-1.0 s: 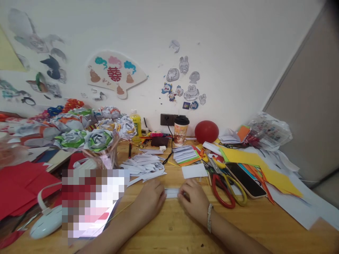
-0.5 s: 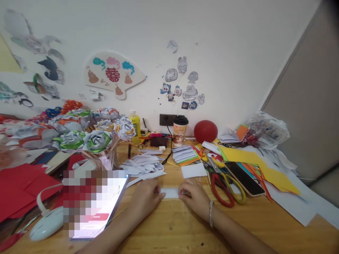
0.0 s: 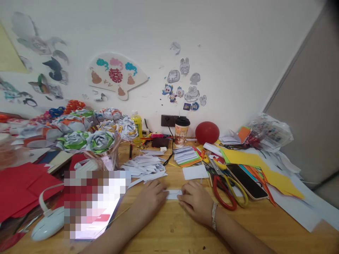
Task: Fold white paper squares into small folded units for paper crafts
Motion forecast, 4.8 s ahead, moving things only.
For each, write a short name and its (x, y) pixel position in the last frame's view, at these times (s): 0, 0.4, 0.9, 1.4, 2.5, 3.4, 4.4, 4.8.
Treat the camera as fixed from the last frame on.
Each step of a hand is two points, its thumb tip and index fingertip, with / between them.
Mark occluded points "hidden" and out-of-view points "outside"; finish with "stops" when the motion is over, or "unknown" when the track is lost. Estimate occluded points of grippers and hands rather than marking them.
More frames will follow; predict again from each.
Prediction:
white folding paper: (174, 194) (173, 199) (172, 197) (173, 197) (167, 203) (150, 179) (154, 178) (154, 178)
white folding paper: (195, 172) (195, 172) (195, 172) (195, 172) (195, 172) (189, 172) (191, 175) (174, 199)
left hand: (166, 197)/(168, 196) (165, 199)/(165, 208) (166, 194)/(163, 201) (172, 218)/(175, 194) (160, 230)/(161, 202) (156, 202)/(159, 184) (158, 201)/(162, 186) (170, 208)/(172, 193)
right hand: (180, 200)/(179, 202) (178, 198)/(177, 202) (181, 194)/(183, 196) (179, 211)/(172, 194) (180, 199)/(175, 199) (190, 171)/(188, 171) (198, 175)/(197, 180) (182, 200)/(184, 205)

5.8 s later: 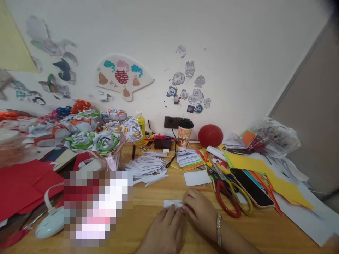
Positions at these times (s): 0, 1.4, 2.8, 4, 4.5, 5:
white folding paper: (174, 205) (181, 205) (176, 202) (179, 202) (177, 198) (177, 198)
left hand: (184, 237)/(184, 219) (162, 248)/(178, 218) (173, 209)/(176, 222) (177, 214)/(179, 220) (174, 207)/(175, 212) (174, 206)/(174, 211)
right hand: (184, 205)/(184, 210) (192, 209)/(189, 198) (184, 210)/(180, 218) (183, 210)/(183, 214) (181, 206)/(182, 209) (181, 207)/(182, 208)

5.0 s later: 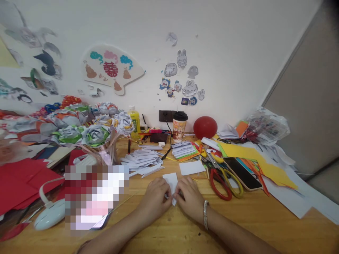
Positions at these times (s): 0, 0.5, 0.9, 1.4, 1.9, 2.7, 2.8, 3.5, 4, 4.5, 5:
white folding paper: (172, 186) (172, 195) (172, 197) (171, 193) (171, 192) (172, 192) (172, 192) (171, 192) (172, 186) (168, 185) (171, 185)
left hand: (170, 194)/(170, 198) (170, 209)/(168, 211) (169, 214)/(167, 217) (170, 200)/(169, 203) (167, 199)/(168, 202) (168, 199)/(167, 202) (168, 200)/(167, 202) (168, 196)/(167, 185) (166, 190)/(170, 186) (171, 198)/(171, 201) (169, 194)/(173, 196)
right hand: (176, 194)/(177, 196) (179, 210)/(178, 209) (177, 215)/(178, 213) (174, 201)/(175, 202) (173, 200)/(174, 200) (175, 203)/(176, 198) (178, 200)/(176, 197) (175, 193)/(174, 187) (175, 200)/(178, 196) (185, 189)/(172, 184) (178, 190)/(175, 188)

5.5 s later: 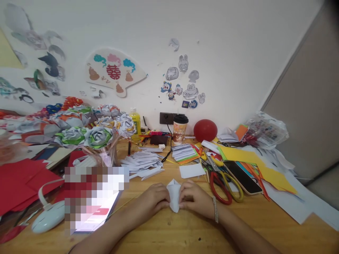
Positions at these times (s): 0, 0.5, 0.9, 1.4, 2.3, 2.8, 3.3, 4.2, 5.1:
white folding paper: (174, 195) (174, 193) (174, 193) (174, 194) (176, 192) (174, 191) (173, 188) (173, 188) (171, 188)
left hand: (174, 204)/(174, 208) (171, 198)/(171, 202) (171, 198)/(170, 201) (172, 198)/(168, 200) (162, 190)/(172, 187) (165, 193)/(167, 195) (166, 191)/(167, 196) (162, 188)/(164, 189) (174, 209)/(175, 195)
right hand: (177, 208)/(179, 206) (177, 201)/(178, 201) (177, 200)/(178, 200) (177, 206)/(179, 198) (180, 201)/(179, 196) (181, 197)/(181, 194) (181, 192)/(181, 195) (182, 191)/(182, 191) (178, 199)/(175, 200)

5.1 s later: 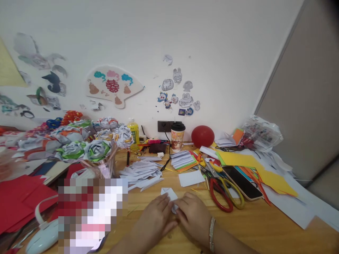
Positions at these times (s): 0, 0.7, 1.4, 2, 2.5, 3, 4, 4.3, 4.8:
white folding paper: (171, 198) (173, 198) (171, 199) (171, 198) (172, 199) (172, 198) (174, 200) (172, 200) (173, 207)
left hand: (175, 221)/(175, 206) (163, 202)/(171, 203) (163, 200)/(164, 208) (162, 196)/(160, 198) (166, 201)/(166, 201) (164, 200)/(167, 206) (169, 227)/(171, 197) (160, 227)/(163, 202) (162, 205)/(164, 211)
right hand: (178, 210)/(175, 211) (182, 202)/(178, 202) (179, 202)/(180, 205) (180, 200)/(181, 201) (178, 202)/(178, 202) (179, 200)/(179, 203) (186, 212)/(179, 198) (188, 210)/(179, 199) (183, 206)/(179, 209)

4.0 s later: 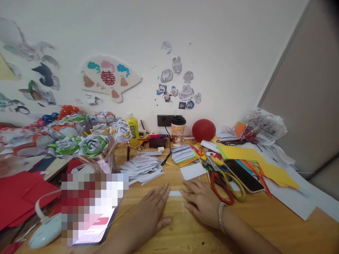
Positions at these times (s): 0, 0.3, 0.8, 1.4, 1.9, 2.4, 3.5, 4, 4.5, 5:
white folding paper: (175, 193) (173, 194) (175, 200) (153, 153) (150, 154) stops
white folding paper: (193, 171) (193, 171) (193, 171) (193, 171) (188, 173) (189, 174) (171, 199) stops
left hand: (171, 220)/(172, 191) (161, 220)/(164, 196) (163, 199)/(165, 204) (152, 190)/(151, 187) (147, 194)/(156, 191) (153, 196)/(161, 195) (176, 224)/(180, 213) (178, 222)/(179, 210) (179, 224)/(181, 209) (181, 226)/(180, 208)
right hand: (188, 205)/(180, 192) (189, 203)/(180, 192) (184, 199)/(181, 203) (161, 157)/(157, 154) (197, 177)/(192, 176) (195, 174)/(195, 179) (180, 198)/(178, 202) (181, 196)/(178, 198) (181, 193)/(179, 199) (181, 193)/(179, 199)

